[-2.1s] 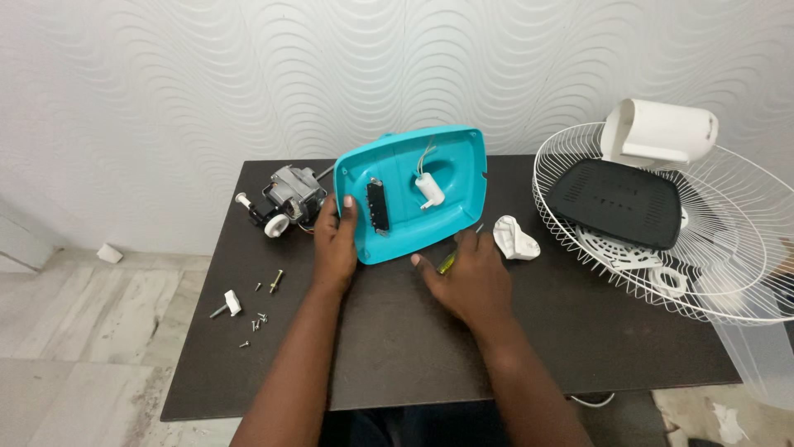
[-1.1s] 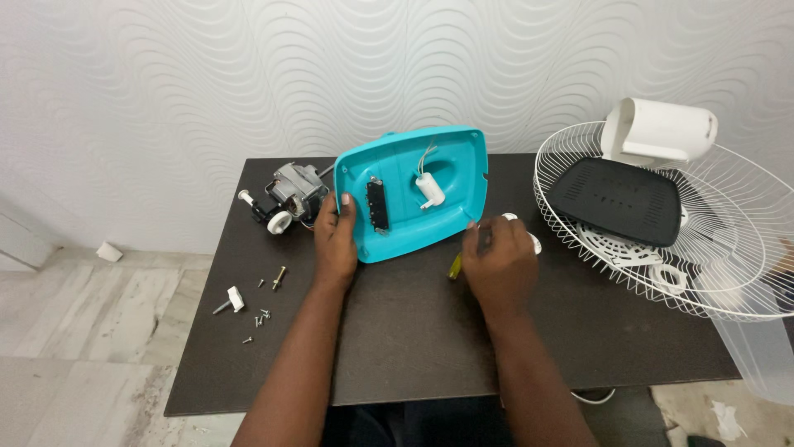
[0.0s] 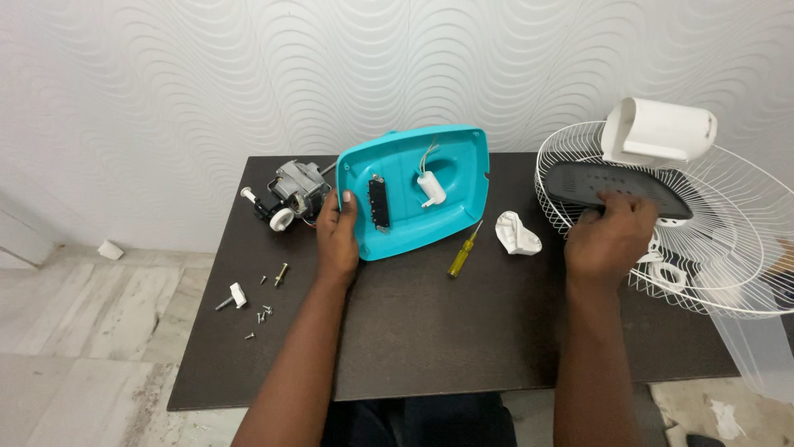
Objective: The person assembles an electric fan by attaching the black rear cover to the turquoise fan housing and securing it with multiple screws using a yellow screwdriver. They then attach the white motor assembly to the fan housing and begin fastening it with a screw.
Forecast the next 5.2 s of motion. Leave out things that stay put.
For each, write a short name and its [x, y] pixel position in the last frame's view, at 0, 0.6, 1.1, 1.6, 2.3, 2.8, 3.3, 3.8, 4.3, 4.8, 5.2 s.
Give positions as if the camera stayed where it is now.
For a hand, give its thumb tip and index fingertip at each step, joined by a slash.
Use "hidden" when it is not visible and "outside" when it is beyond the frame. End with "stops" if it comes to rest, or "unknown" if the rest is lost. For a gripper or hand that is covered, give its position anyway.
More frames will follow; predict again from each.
turquoise fan housing: [413, 191] [413, 192] [411, 195] [414, 194] [386, 154] [388, 143] [396, 144] [407, 141] [410, 141] [415, 140] [417, 142]
black vented cover: [617, 189] [565, 161] [556, 146] [503, 171] [438, 197] [436, 194] [426, 209] stops
left hand: [347, 191]/[361, 184] [353, 200]/[358, 183] [347, 199]/[361, 182] [347, 197]/[362, 189] [343, 188]/[363, 195] [366, 194]/[371, 195] [361, 196]/[369, 198] [343, 208]/[371, 190] [340, 208]/[374, 193] [339, 205]/[374, 193] [334, 197]/[371, 200]
right hand: [598, 213]/[605, 195] [642, 198]/[662, 189] [574, 217]/[595, 213] [436, 239]/[412, 250] [369, 275]/[364, 272] [369, 262]/[379, 245] [470, 177]/[505, 158] [497, 166]/[504, 164] [500, 167]/[504, 169] [506, 165]/[506, 172] [496, 166]/[502, 175]

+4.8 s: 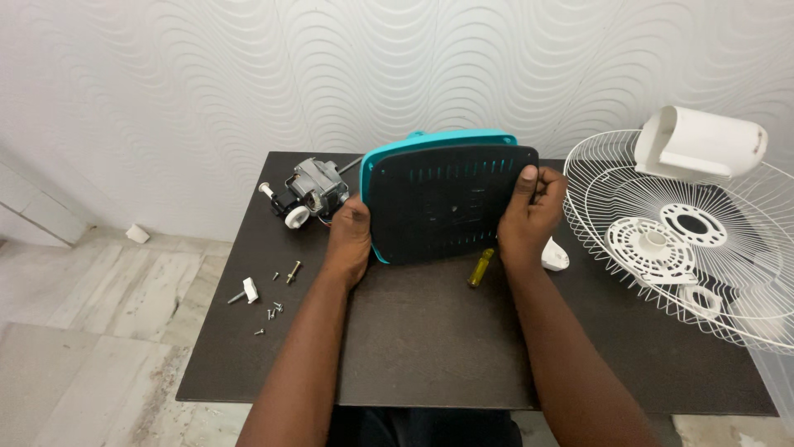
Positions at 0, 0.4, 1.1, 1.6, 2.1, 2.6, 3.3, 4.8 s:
black vented cover: [450, 202] [446, 206] [443, 204] [436, 206] [433, 210] [433, 208] [441, 204] [441, 204]
left hand: [354, 202]/[391, 191] [350, 194]/[387, 197] [381, 198]/[394, 197] [366, 193]/[385, 187] [369, 195]/[374, 192] [406, 217]/[377, 189] [379, 284]/[359, 244] [307, 295]/[301, 295]
right hand: [528, 169]/[528, 176] [517, 168]/[523, 178] [520, 169]/[525, 161] [504, 171]/[505, 148] [514, 170]/[497, 182] [506, 174]/[494, 189] [511, 181]/[498, 180] [511, 183]/[496, 181]

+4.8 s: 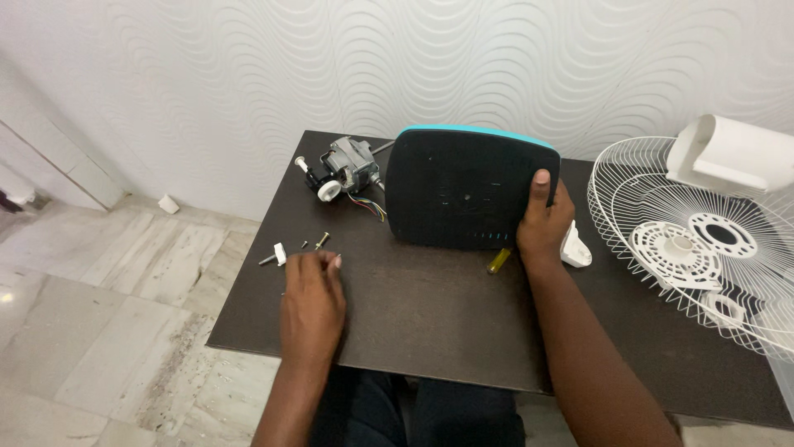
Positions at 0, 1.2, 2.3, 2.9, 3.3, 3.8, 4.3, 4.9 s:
left hand: [336, 260]/[329, 261] [404, 155]/[392, 152] [413, 163]/[407, 145] [409, 159]/[397, 154] [410, 165]/[405, 149] stops

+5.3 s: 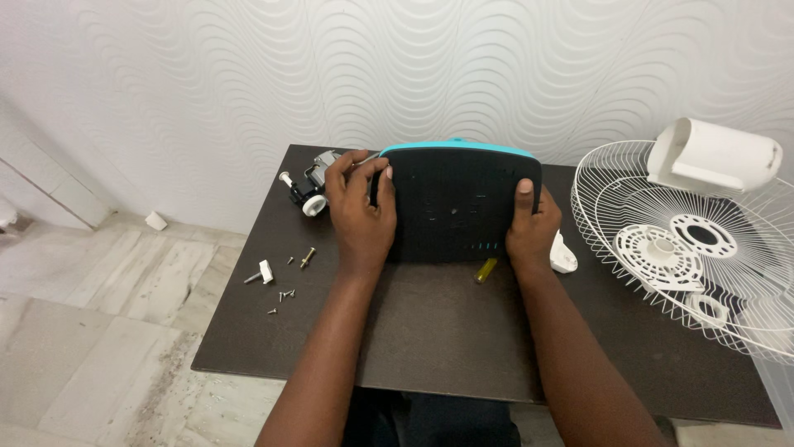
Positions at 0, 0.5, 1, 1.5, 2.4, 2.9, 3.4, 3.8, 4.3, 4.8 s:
yellow screwdriver: [488, 267] [488, 267] [488, 267] [488, 267] [401, 277] [366, 198] stops
left hand: [388, 173]/[384, 162] [392, 170]/[381, 165] [389, 169]/[379, 165] [474, 246]/[472, 236] [398, 280]/[384, 280] [366, 213]/[357, 205] [361, 206]/[354, 204] [367, 205]/[357, 202] [374, 197]/[356, 200] [370, 202]/[365, 204]

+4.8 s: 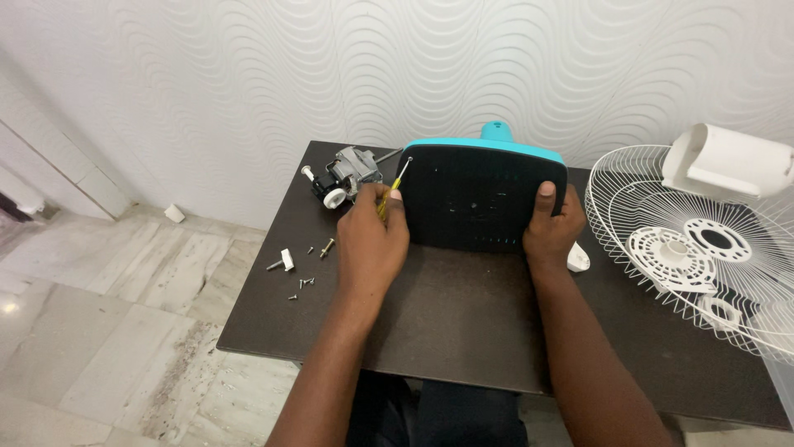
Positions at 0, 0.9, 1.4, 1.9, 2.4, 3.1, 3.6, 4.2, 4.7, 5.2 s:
left hand: [396, 193]/[390, 195] [401, 188]/[388, 196] [391, 175]/[385, 198] [389, 172]/[391, 195] [397, 191]/[386, 190] [384, 179]/[407, 188] [394, 178]/[387, 189] [391, 180]/[411, 178] [392, 180]/[391, 189] [404, 186]/[408, 176]

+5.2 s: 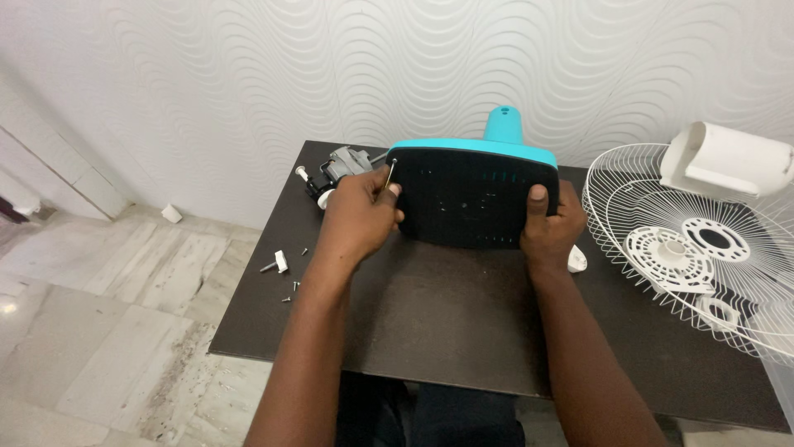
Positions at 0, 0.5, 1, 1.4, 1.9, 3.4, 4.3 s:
yellow screwdriver: [387, 184] [379, 204] [379, 206] [385, 178] [389, 181] [385, 179] [378, 186]
left hand: [398, 187]/[402, 177] [381, 182]/[403, 189] [386, 180]/[400, 187] [386, 182]/[383, 199] [386, 184]/[400, 189] [386, 177]/[391, 206] [407, 184]/[390, 161]
right hand: [535, 188]/[531, 192] [534, 189]/[530, 189] [533, 188]/[530, 192] [534, 189]/[531, 190] [536, 190]/[533, 188] [534, 189]/[533, 189] [536, 184]/[524, 174]

